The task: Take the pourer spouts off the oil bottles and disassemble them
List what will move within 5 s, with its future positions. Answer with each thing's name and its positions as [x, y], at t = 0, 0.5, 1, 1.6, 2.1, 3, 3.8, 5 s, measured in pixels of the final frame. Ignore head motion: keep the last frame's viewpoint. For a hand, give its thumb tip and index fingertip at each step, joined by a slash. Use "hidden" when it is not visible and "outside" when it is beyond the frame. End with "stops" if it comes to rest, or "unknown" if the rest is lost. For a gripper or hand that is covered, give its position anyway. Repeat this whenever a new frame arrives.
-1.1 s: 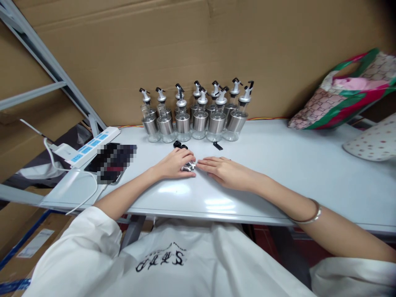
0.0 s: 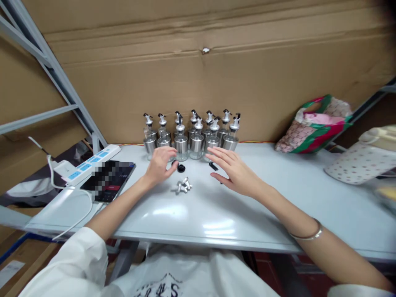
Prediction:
glass oil bottle with steel sleeve: [181, 145] [181, 145] [182, 147] [206, 177] [210, 206] [215, 211] [212, 214] [207, 205]
silver pourer spout body: [180, 126] [180, 126] [180, 127] [203, 146] [216, 180] [218, 175] [222, 176] [224, 180]
black spout flip lever: [179, 119] [179, 119] [180, 119] [202, 136] [219, 172] [221, 165] [228, 166] [239, 174]
black ribbed spout stopper: [180, 132] [180, 132] hidden hidden hidden hidden hidden [214, 182]
left hand: [176, 161]/[176, 157] [169, 141]/[163, 128] [184, 130]/[181, 123] [208, 151]/[207, 139] [238, 198]/[226, 181] [229, 180]/[224, 183] [231, 182]/[227, 185] [240, 193]/[220, 174]
right hand: [213, 173]/[205, 157] [218, 167]/[211, 155] [218, 168]/[209, 156] [230, 167]/[222, 152] [215, 216]/[202, 205] [226, 221]/[204, 212] [218, 224]/[223, 215] [210, 214]/[201, 196]

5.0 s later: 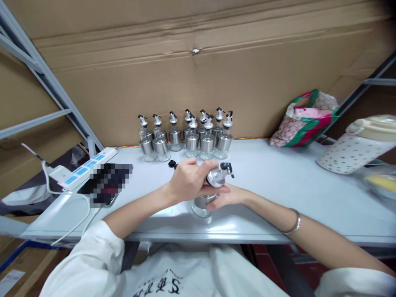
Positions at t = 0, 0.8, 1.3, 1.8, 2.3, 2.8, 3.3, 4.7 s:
glass oil bottle with steel sleeve: [202, 202] [185, 160] [178, 144] stops
silver pourer spout body: [217, 177] [186, 131] [177, 118] [179, 119] [206, 181] [211, 201] [213, 205] [213, 204]
black spout flip lever: [229, 169] [189, 123] [179, 111] [181, 111] [212, 176] [214, 188] [214, 158] [210, 164]
black ribbed spout stopper: [207, 179] [183, 137] [176, 125] [178, 126] [198, 184] [205, 206] [207, 209] [208, 209]
right hand: [206, 210]/[196, 194] [210, 164]/[207, 156] [208, 167]/[205, 159] [209, 165]/[206, 159] [208, 190]/[204, 171] [211, 202]/[210, 188] [218, 157]/[221, 165] [217, 169]/[208, 167]

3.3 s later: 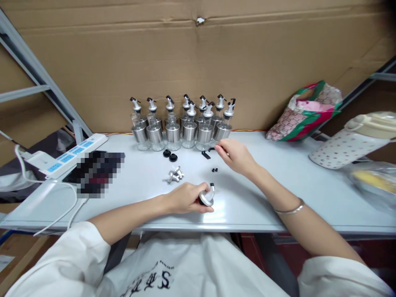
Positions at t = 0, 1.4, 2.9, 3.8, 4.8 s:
silver pourer spout body: [207, 196] [208, 196] [208, 196] [204, 184] [207, 187]
black spout flip lever: [212, 148] [207, 155] [206, 156] [212, 154] [212, 154]
small black spout tip cap: [212, 184] [211, 184] [211, 183] [206, 173] hidden
black ribbed spout stopper: [201, 200] [202, 200] [202, 201] [198, 188] [203, 191]
left hand: [214, 210]/[205, 198] [215, 211]/[203, 199] [214, 211]/[205, 199] [208, 192]/[200, 193] [214, 198]/[207, 194]
right hand: [216, 148]/[219, 156] [213, 160]/[204, 158] [208, 161]/[204, 163] [209, 172]/[205, 174] [207, 175]/[216, 183]

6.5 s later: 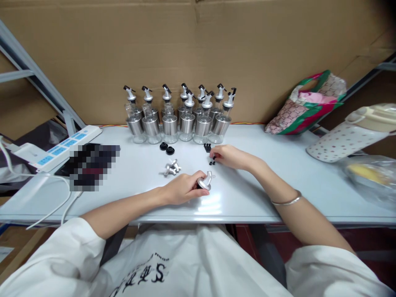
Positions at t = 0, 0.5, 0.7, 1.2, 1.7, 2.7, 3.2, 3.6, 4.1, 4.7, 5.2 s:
silver pourer spout body: [205, 181] [205, 182] [205, 182] [206, 182] [206, 183] [204, 181] [201, 169] [196, 165] [199, 170] [194, 160] [213, 144]
black ribbed spout stopper: [199, 186] [200, 186] [200, 186] [200, 187] [200, 187] [199, 185] [195, 168] [190, 164] [193, 170] [187, 158] [154, 128]
left hand: [211, 191]/[202, 186] [211, 192]/[203, 186] [211, 192]/[203, 186] [212, 192]/[204, 186] [211, 193]/[203, 187] [210, 191]/[201, 187] [200, 173]/[195, 180] [194, 169]/[187, 170] [191, 178]/[190, 167] [186, 162]/[180, 160] [153, 128]/[152, 135]
right hand: [218, 158]/[212, 159] [221, 162]/[210, 163] [217, 165]/[209, 164] [213, 166]/[208, 167] [219, 163]/[209, 163] [207, 163]/[208, 157] [203, 167]/[211, 173] [200, 165]/[205, 174] [200, 166]/[212, 177] [195, 166]/[201, 167] [216, 149]/[210, 147]

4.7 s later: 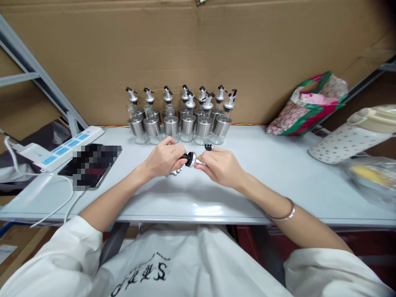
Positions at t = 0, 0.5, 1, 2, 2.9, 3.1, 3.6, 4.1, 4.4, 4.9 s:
silver pourer spout body: [194, 160] [214, 145] [204, 154] [186, 168] [180, 172] stops
black ribbed spout stopper: [188, 158] [156, 129] [158, 150] stops
left hand: [186, 162]/[181, 161] [155, 129]/[154, 135] [160, 152]/[158, 149] [177, 177]/[186, 162] [180, 180]/[187, 168] [185, 182]/[188, 169] [184, 180]/[186, 169] [182, 172]/[185, 162] [170, 137]/[173, 131] [166, 132]/[169, 126]
right hand: [195, 166]/[201, 168] [216, 150]/[210, 147] [210, 155]/[201, 151] [196, 177]/[190, 178] [196, 176]/[189, 179] [195, 176]/[189, 179] [195, 180]/[186, 180] [194, 182]/[186, 181] [196, 172]/[189, 173] [197, 170]/[190, 172]

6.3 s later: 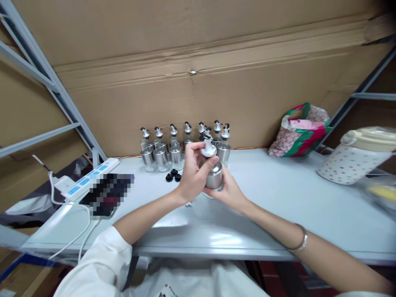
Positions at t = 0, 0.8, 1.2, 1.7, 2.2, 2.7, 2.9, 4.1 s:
glass oil bottle with steel sleeve and pourer: [213, 173] [215, 188] [214, 190] [215, 185] [212, 187] [211, 186] [209, 189] [205, 187]
left hand: [214, 155]/[203, 145] [202, 147]/[213, 159] [198, 145]/[212, 163] [205, 153]/[215, 158] [201, 147]/[212, 162] [201, 148]/[212, 160] [202, 163]/[205, 170] [205, 154]/[196, 163]
right hand: [204, 188]/[208, 163] [223, 200]/[205, 192] [217, 206]/[204, 191] [215, 202]/[207, 191] [206, 203]/[208, 188] [204, 200]/[207, 183] [208, 207]/[205, 191] [197, 202]/[201, 187]

